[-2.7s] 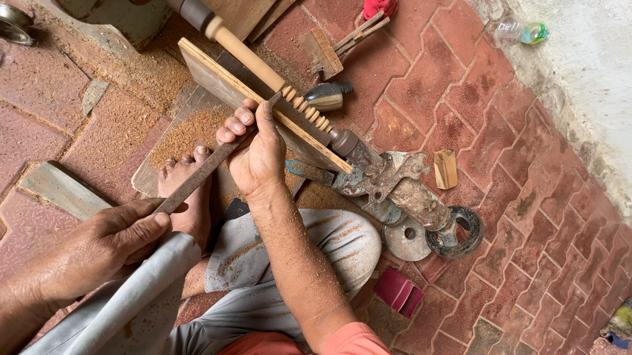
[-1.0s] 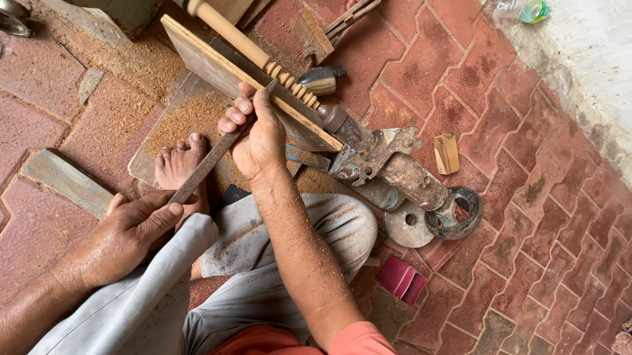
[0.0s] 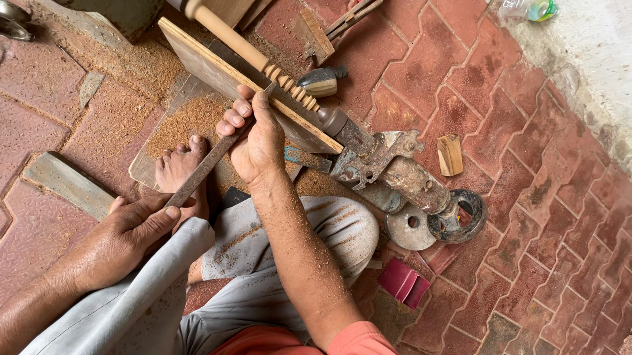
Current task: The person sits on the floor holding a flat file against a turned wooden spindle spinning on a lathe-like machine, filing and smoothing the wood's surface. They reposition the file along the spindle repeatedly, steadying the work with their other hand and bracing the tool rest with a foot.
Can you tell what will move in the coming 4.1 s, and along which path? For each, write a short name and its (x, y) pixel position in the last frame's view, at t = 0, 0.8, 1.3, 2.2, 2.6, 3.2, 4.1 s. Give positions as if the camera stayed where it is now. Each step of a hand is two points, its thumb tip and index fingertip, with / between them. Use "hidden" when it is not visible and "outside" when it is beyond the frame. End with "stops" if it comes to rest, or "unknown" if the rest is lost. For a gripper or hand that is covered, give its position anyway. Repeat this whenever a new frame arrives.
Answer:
left hand: (175, 215)/(186, 209) (176, 210)/(186, 206) (179, 209)/(188, 207) (179, 209)/(190, 206) (186, 206)/(191, 215) (176, 204)/(188, 205) (165, 218)/(164, 210)

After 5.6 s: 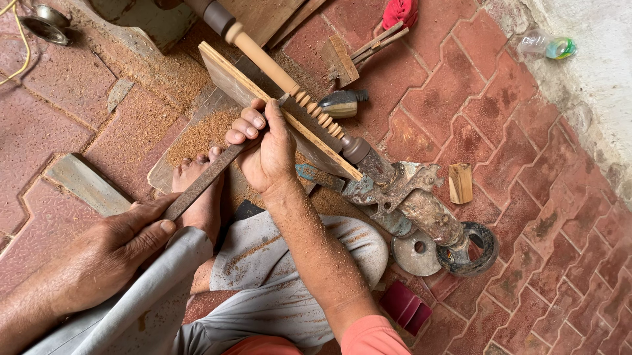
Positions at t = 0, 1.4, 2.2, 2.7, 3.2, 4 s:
long flat metal file: (224, 159) (224, 157) (224, 156) (224, 155) (226, 156) (242, 161)
left hand: (172, 228)/(176, 198) (167, 225)/(170, 196) (168, 224)/(172, 195) (172, 223)/(175, 194) (175, 221)/(178, 192) (183, 239)/(183, 212)
right hand: (276, 99)/(259, 106) (275, 98)/(258, 104) (275, 97)/(258, 104) (276, 97)/(259, 103) (278, 97)/(261, 104) (284, 228)/(291, 231)

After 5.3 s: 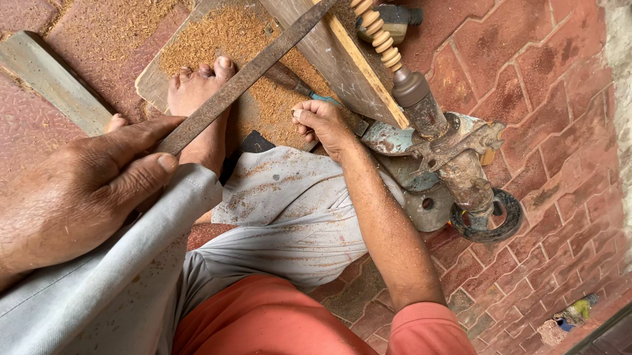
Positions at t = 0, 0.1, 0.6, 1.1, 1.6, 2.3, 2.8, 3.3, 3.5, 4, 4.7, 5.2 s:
long flat metal file: (247, 75) (250, 73) (223, 79) (223, 58) (240, 70) (244, 70) (244, 70) (246, 69) stops
left hand: (176, 159)/(178, 125) (170, 159)/(175, 125) (155, 161)/(181, 135) (167, 149)/(184, 130) (163, 155)/(172, 121) (168, 151)/(163, 120) (170, 152)/(167, 115) (172, 151)/(174, 111) (175, 150)/(173, 114) (178, 148)/(175, 113) (176, 148)/(179, 109) (181, 148)/(183, 115)
right hand: (297, 113)/(294, 115) (303, 116)/(303, 117) (358, 147)/(358, 152) (414, 176)/(416, 166) (317, 74)/(294, 55) (321, 8)/(289, 6) (321, 5)/(292, 12) stops

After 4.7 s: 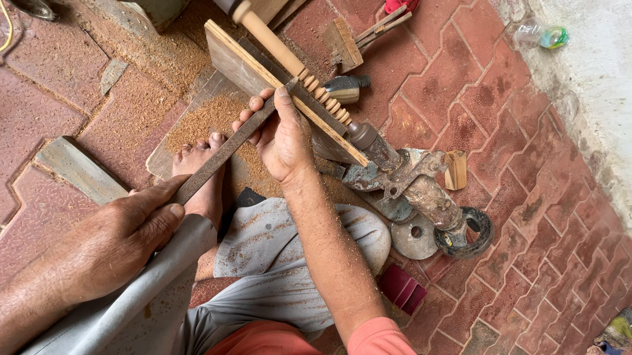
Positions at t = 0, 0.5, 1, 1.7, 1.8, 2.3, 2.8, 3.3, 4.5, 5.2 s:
long flat metal file: (233, 142) (234, 141) (232, 142) (233, 141) (231, 142) (231, 142) (231, 143) (232, 143) (221, 129) (221, 130)
left hand: (180, 212)/(182, 181) (184, 211)/(185, 185) (183, 209)/(184, 179) (185, 210)/(185, 181) (182, 213)/(181, 183) (181, 211)/(180, 185) (185, 215)/(187, 189) (185, 215)/(189, 185) (151, 188)/(158, 168) (157, 189)/(158, 167)

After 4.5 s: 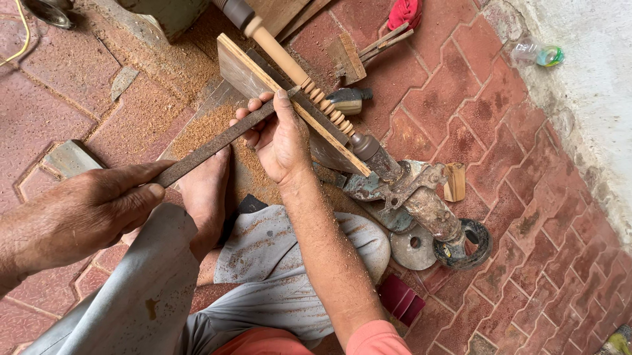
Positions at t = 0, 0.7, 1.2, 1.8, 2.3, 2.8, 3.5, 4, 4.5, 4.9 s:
left hand: (157, 193)/(164, 173) (163, 194)/(164, 172) (164, 193)/(170, 172) (168, 195)/(171, 174) (171, 196)/(171, 174) (172, 197)/(172, 175) (174, 196)/(173, 172) (174, 197)/(173, 173) (175, 196)/(175, 170) (175, 204)/(174, 182)

